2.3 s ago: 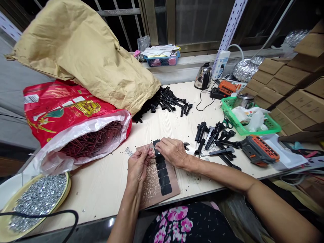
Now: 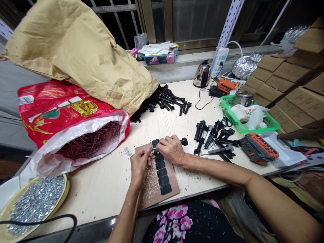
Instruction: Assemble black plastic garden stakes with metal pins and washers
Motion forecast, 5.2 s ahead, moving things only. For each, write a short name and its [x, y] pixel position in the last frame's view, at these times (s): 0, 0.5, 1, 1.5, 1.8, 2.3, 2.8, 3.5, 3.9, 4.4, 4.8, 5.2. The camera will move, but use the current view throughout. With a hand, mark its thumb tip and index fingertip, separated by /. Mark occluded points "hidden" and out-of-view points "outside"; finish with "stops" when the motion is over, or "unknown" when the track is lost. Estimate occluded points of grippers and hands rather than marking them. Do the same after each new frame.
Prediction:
black plastic stake with metal pin: [171, 146] [171, 146] [170, 147] [170, 148] [170, 148] [172, 145] [172, 149] [179, 147] [181, 147] [177, 149] stops
small metal washer: [152, 149] [151, 150] [149, 149] [150, 146] [150, 145] [152, 145] [153, 149] [158, 152] [158, 152] [155, 147] stops
right hand: [158, 147]/[160, 149] [158, 148]/[159, 150] [156, 148]/[158, 147] [157, 147]/[158, 148] [157, 147]/[157, 148] [159, 145]/[161, 147] [160, 149]/[161, 151] [168, 146]/[168, 147] [169, 145]/[169, 146] [164, 149]/[162, 148] stops

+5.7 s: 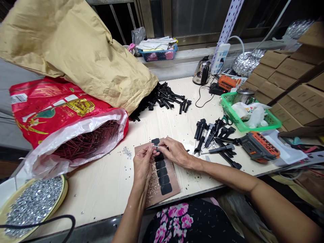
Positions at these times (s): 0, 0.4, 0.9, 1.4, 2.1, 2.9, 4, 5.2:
black plastic stake with metal pin: [173, 148] [174, 146] [177, 157] [175, 138] hidden hidden hidden hidden
bunch of black plastic stakes: hidden hidden hidden hidden hidden [171, 111] [140, 136] [133, 134]
left hand: [155, 147]/[154, 145] [152, 147]/[153, 146] [149, 154]/[147, 146] [147, 154]/[145, 147] [145, 154]/[145, 147] [157, 129]/[155, 126] [145, 131]/[144, 129] [143, 130]/[140, 129]
right hand: [160, 147]/[160, 148] [162, 146]/[160, 146] [166, 158]/[169, 162] [165, 153]/[168, 159] [202, 140]/[205, 141] [170, 117]/[175, 111] [169, 107]/[169, 105] [169, 107]/[169, 107]

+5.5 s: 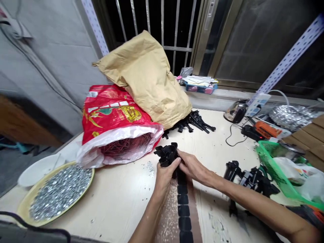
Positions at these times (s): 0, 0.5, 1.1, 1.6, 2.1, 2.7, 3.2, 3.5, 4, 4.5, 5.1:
bunch of black plastic stakes: [168, 156] [111, 190] [103, 192] [108, 188] [116, 186] [104, 190] [96, 193] [105, 186] [120, 185] [123, 186] [111, 187]
thin metal pin: hidden hidden [129, 148] [128, 164] [122, 171] hidden hidden hidden hidden hidden hidden
thin metal pin: hidden hidden hidden hidden hidden hidden hidden [142, 152] [112, 168] [121, 166] hidden
left hand: [179, 160]/[175, 155] [128, 187]/[126, 182] [117, 190]/[116, 183] [119, 190]/[115, 184] [127, 189]/[124, 180] [118, 191]/[118, 183] [113, 191]/[111, 183] [117, 187]/[115, 180] [121, 191]/[119, 180] [124, 193]/[122, 180] [119, 194]/[117, 188]
right hand: [180, 164]/[171, 153] [137, 145]/[137, 144] [136, 150]/[137, 151] [132, 166]/[132, 170] [116, 182]/[118, 179] [124, 153]/[124, 153] unknown

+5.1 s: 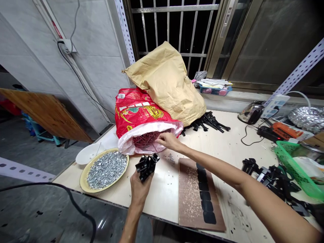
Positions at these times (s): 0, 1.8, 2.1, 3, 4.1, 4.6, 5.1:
bunch of black plastic stakes: [147, 167] [145, 168] [133, 164] [145, 159] [139, 159] [143, 158] [150, 157]
thin metal pin: hidden hidden hidden hidden hidden [159, 137] [151, 152]
left hand: [153, 172]/[151, 169] [147, 170]/[144, 162] [144, 165]/[141, 160] [157, 162]/[154, 158] [150, 161]/[145, 156] [154, 161]/[150, 158] [161, 164]/[158, 162]
right hand: [155, 142]/[158, 145] [151, 142]/[154, 141] [154, 150]/[158, 150] [149, 154]/[150, 152] unknown

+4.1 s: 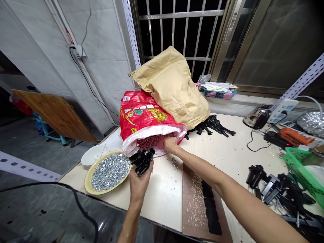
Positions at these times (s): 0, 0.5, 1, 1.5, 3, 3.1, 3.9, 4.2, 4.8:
bunch of black plastic stakes: [142, 161] [147, 160] [154, 160] [167, 164] [175, 146] [175, 148] [159, 157] [154, 147] [162, 159]
thin metal pin: hidden [163, 140] [156, 155] [170, 159] hidden hidden hidden hidden hidden
left hand: [154, 164]/[148, 158] [158, 164]/[153, 160] [165, 167]/[162, 164] [181, 172]/[176, 168] [181, 146]/[175, 148] [182, 148]/[177, 146] [171, 154]/[162, 148] [168, 150]/[159, 146] [172, 159]/[164, 156]

